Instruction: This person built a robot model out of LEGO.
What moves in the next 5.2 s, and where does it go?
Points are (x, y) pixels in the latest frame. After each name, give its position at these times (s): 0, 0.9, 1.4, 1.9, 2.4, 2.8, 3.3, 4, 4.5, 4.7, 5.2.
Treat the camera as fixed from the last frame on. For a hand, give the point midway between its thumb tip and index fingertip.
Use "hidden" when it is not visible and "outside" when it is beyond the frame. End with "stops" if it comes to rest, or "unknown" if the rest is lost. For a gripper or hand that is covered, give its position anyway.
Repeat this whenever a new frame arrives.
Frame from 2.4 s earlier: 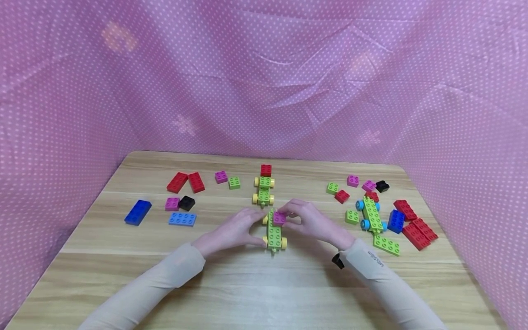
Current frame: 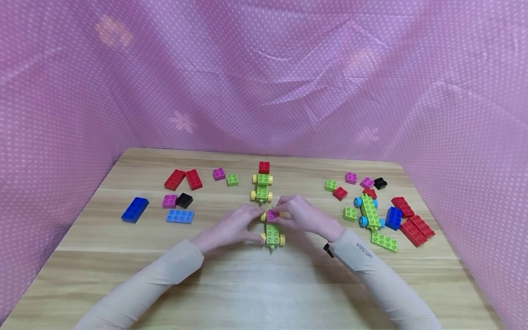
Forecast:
right hand: (267, 218) (267, 219) (268, 218) (269, 218) (268, 219) (269, 217) (269, 218) (286, 214) (342, 211) (362, 218) (378, 240)

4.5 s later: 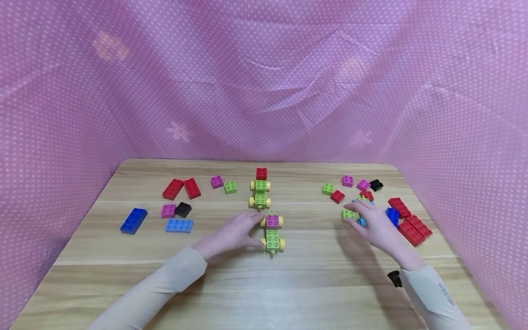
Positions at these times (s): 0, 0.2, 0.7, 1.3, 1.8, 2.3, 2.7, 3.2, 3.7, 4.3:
lime green 2x4 LEGO plate: (383, 242) (383, 242) (383, 242) (384, 242) (384, 246) (364, 238) (335, 227) (312, 216) (296, 216) (283, 216)
right hand: (340, 213) (360, 219) (377, 241) (378, 245) (378, 248) (359, 240) (330, 229) (308, 219) (292, 218) (279, 219)

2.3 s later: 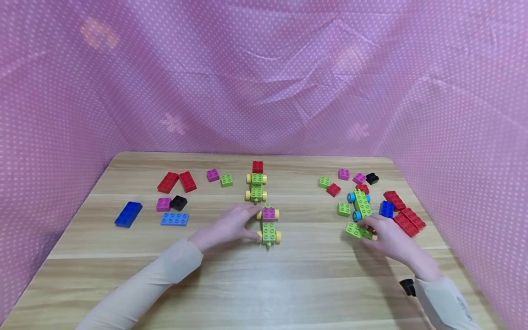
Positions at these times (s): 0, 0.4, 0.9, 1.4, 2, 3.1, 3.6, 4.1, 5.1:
lime green 2x4 LEGO plate: (359, 232) (330, 221) (308, 210) (292, 210) (279, 210) (271, 213) stops
right hand: (354, 234) (326, 222) (304, 213) (288, 212) (275, 213) (267, 215) stops

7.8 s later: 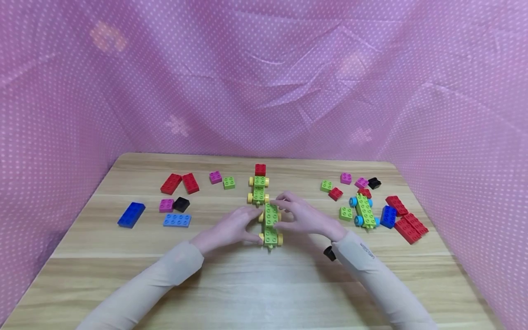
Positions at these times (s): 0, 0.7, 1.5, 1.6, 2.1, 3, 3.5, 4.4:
right hand: (268, 214) (268, 214) (269, 214) (269, 214) (272, 214) (319, 186) (330, 189) (330, 193)

